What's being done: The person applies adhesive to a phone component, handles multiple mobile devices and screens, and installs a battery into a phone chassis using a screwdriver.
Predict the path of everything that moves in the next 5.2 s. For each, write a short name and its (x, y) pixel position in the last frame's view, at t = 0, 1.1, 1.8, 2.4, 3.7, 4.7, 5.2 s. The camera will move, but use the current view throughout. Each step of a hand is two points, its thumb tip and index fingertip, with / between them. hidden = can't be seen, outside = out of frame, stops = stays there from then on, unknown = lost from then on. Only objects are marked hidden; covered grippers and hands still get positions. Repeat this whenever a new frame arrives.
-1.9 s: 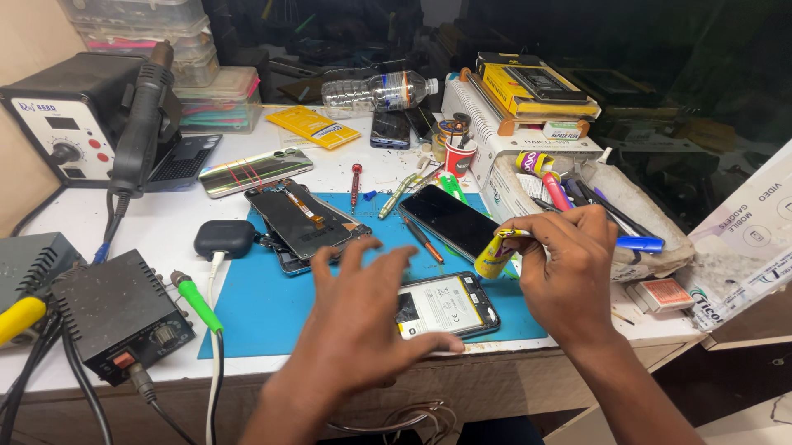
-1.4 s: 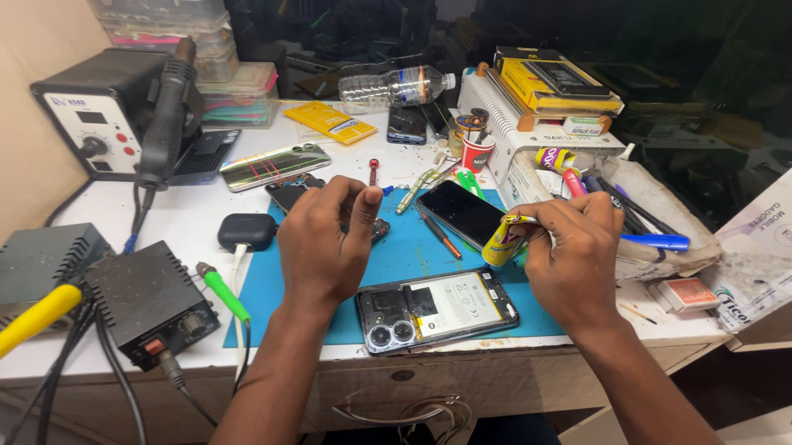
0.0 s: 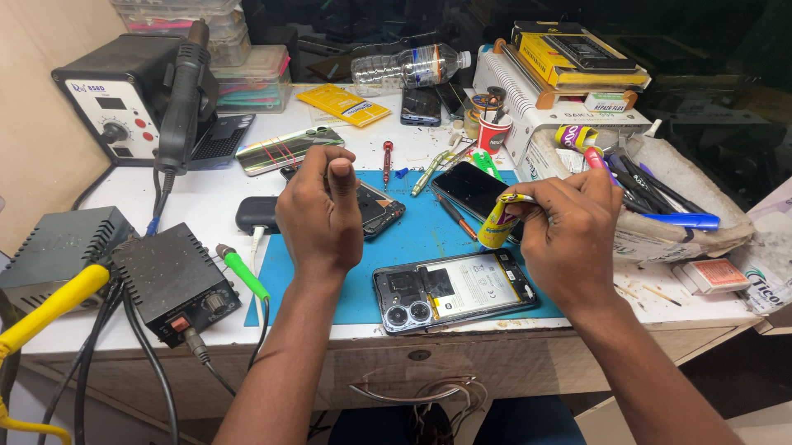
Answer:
yellow glue tube: (500, 220) (426, 229) (388, 238) (382, 242) (447, 227) (441, 116) (346, 83)
left hand: (343, 159)/(350, 165) (330, 151)/(334, 157) (329, 153)/(333, 159) (322, 149)/(329, 154) (328, 148)/(339, 162) (430, 96)/(437, 84) (324, 83)/(327, 81)
right hand: (537, 206)/(512, 198) (458, 208)/(432, 200) (418, 219)/(391, 210) (409, 225)/(385, 214) (477, 210)/(449, 199) (435, 76)/(433, 55) (400, 182)/(402, 165)

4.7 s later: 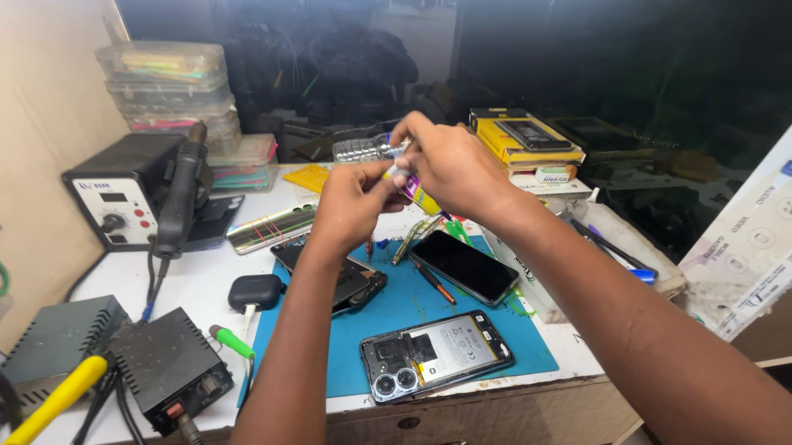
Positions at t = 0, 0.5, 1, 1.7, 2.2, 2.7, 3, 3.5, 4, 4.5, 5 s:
yellow glue tube: (415, 190) (328, 161) (351, 159) (357, 160) (359, 159) (359, 161) (359, 161) (360, 162) (367, 169) stops
small blue glue cap: (381, 244) (378, 235) (416, 157) (417, 159) (419, 160) (416, 162) (416, 162) (415, 162) (399, 171) stops
left hand: (404, 175)/(410, 162) (308, 162)/(311, 159) (332, 159)/(336, 158) (339, 161)/(343, 159) (341, 160)/(343, 158) (342, 161)/(344, 158) (342, 162)/(344, 160) (342, 165)/(346, 162) (349, 166)/(351, 166) (351, 168)/(350, 169) (348, 164)/(346, 163)
right hand: (407, 158)/(404, 140) (382, 246)/(382, 230) (419, 163)/(414, 162) (424, 147)/(406, 173) (426, 149)/(404, 169) (423, 150)/(412, 174) (423, 150)/(412, 175) (423, 149)/(412, 175) (400, 174)/(401, 176) (406, 171)/(403, 192) (405, 170)/(406, 203)

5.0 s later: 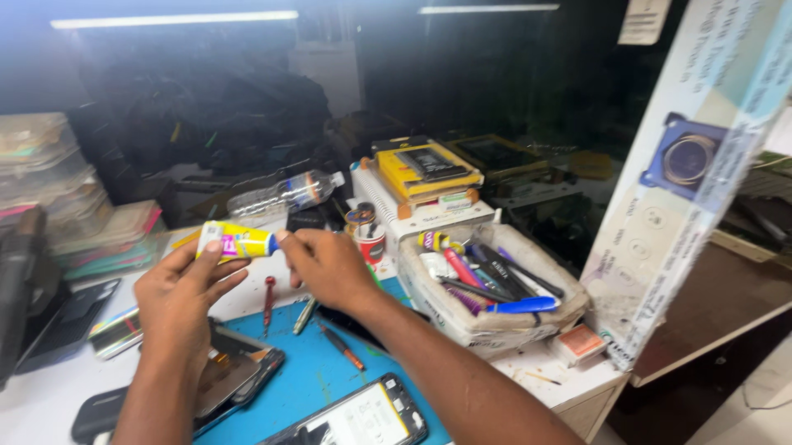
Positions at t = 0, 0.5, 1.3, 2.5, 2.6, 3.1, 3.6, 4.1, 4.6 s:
yellow glue tube: (239, 242) (311, 261) (318, 268) stops
small blue glue cap: (273, 244) (324, 246) (335, 247) stops
left hand: (216, 243)/(221, 239) (269, 290)/(250, 288) (134, 273)/(133, 282) (113, 269)/(121, 286) (116, 269)/(126, 288) (121, 269)/(130, 286) (54, 298)/(67, 306) (169, 286)/(133, 325) (157, 289)/(132, 340)
right hand: (284, 238)/(296, 269) (319, 236)/(326, 263) (340, 228)/(343, 212) (378, 170)/(382, 164) (380, 169)/(384, 162) (370, 176)/(375, 167) (369, 176)/(374, 167) (372, 179)/(377, 173) (372, 179)/(376, 173)

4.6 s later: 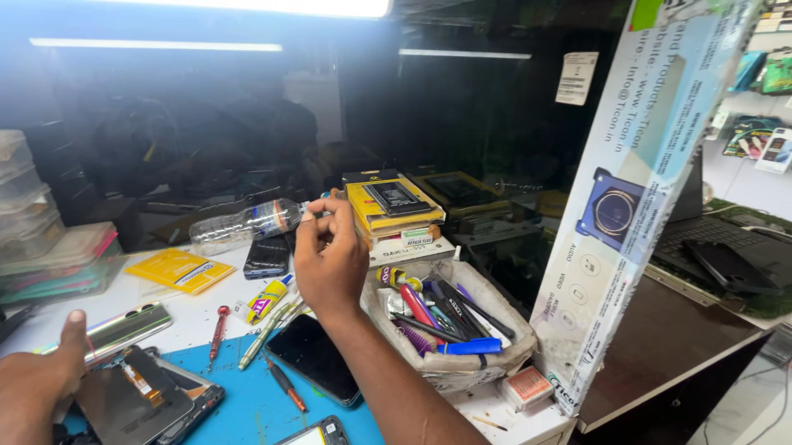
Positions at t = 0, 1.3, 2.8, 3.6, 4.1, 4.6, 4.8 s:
phone chassis with white battery: (309, 436) (309, 436) outside outside (276, 444) (229, 278) (221, 276)
light blue phone back cover with dark inner side: hidden (287, 218) outside outside outside (224, 277) (217, 275)
left hand: (82, 318)/(47, 374) (225, 296)/(254, 282) (56, 283)/(144, 311) (59, 276)/(144, 306) (36, 284)/(143, 311) (198, 278)/(222, 291) (219, 297)/(217, 295)
right hand: (307, 217)/(311, 211) (261, 234)/(295, 217) outside outside outside (201, 338)/(221, 283) (198, 338)/(226, 277)

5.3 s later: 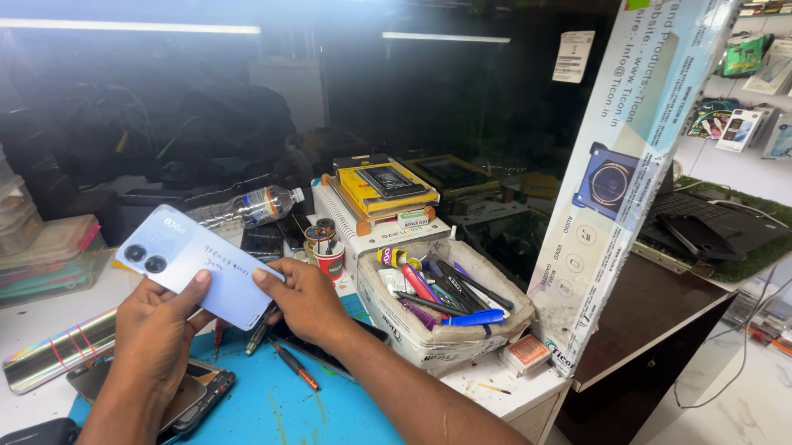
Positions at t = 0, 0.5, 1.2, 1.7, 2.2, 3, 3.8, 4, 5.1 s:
phone chassis with white battery: (198, 268) (145, 282) (88, 305) (113, 296) (126, 291) (134, 289) (200, 303) (209, 307) (223, 317)
light blue phone back cover with dark inner side: (198, 266) (142, 282) (77, 306) (97, 301) (107, 296) (117, 293) (194, 304) (203, 309) (217, 319)
left hand: (204, 276)/(196, 264) (111, 272)/(128, 253) outside/(98, 279) (5, 285)/(110, 268) (22, 279)/(129, 268) (38, 273)/(129, 267) (189, 260)/(203, 274) (199, 261)/(213, 282) (221, 271)/(231, 286)
right hand: (255, 275)/(254, 278) (278, 251)/(256, 259) (297, 237)/(293, 237) (275, 253)/(264, 244) (276, 272)/(272, 273) (269, 275)/(277, 277) (277, 238)/(284, 234) (281, 237)/(281, 226) (267, 250)/(265, 246)

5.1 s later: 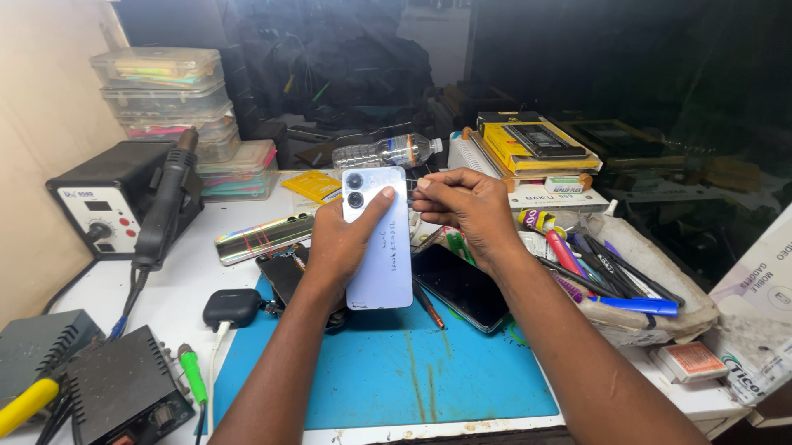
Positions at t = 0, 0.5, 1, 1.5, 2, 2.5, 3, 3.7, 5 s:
phone chassis with white battery: (377, 239) (379, 243) (376, 247) (374, 256) (376, 253) (367, 255) (347, 219) (384, 169) (315, 212)
light blue phone back cover with dark inner side: (377, 237) (379, 242) (376, 247) (374, 256) (376, 252) (364, 254) (347, 218) (384, 169) (315, 212)
black-screened smartphone: (460, 288) (460, 288) (460, 288) (460, 288) (460, 288) (460, 288) (460, 288) (460, 288) (439, 213)
left hand: (390, 194)/(391, 211) (394, 200)/(391, 214) (396, 201)/(394, 229) (403, 203)/(397, 237) (398, 202)/(404, 224) (379, 206)/(396, 225) (320, 179)/(342, 187) (321, 169)/(356, 185) (298, 186)/(303, 182)
right hand: (429, 184)/(425, 180) (423, 190)/(419, 184) (424, 190)/(422, 173) (416, 198)/(405, 181) (422, 190)/(405, 173) (407, 217)/(395, 165) (368, 236)/(363, 237) (407, 182)/(395, 195) (461, 263)/(454, 193)

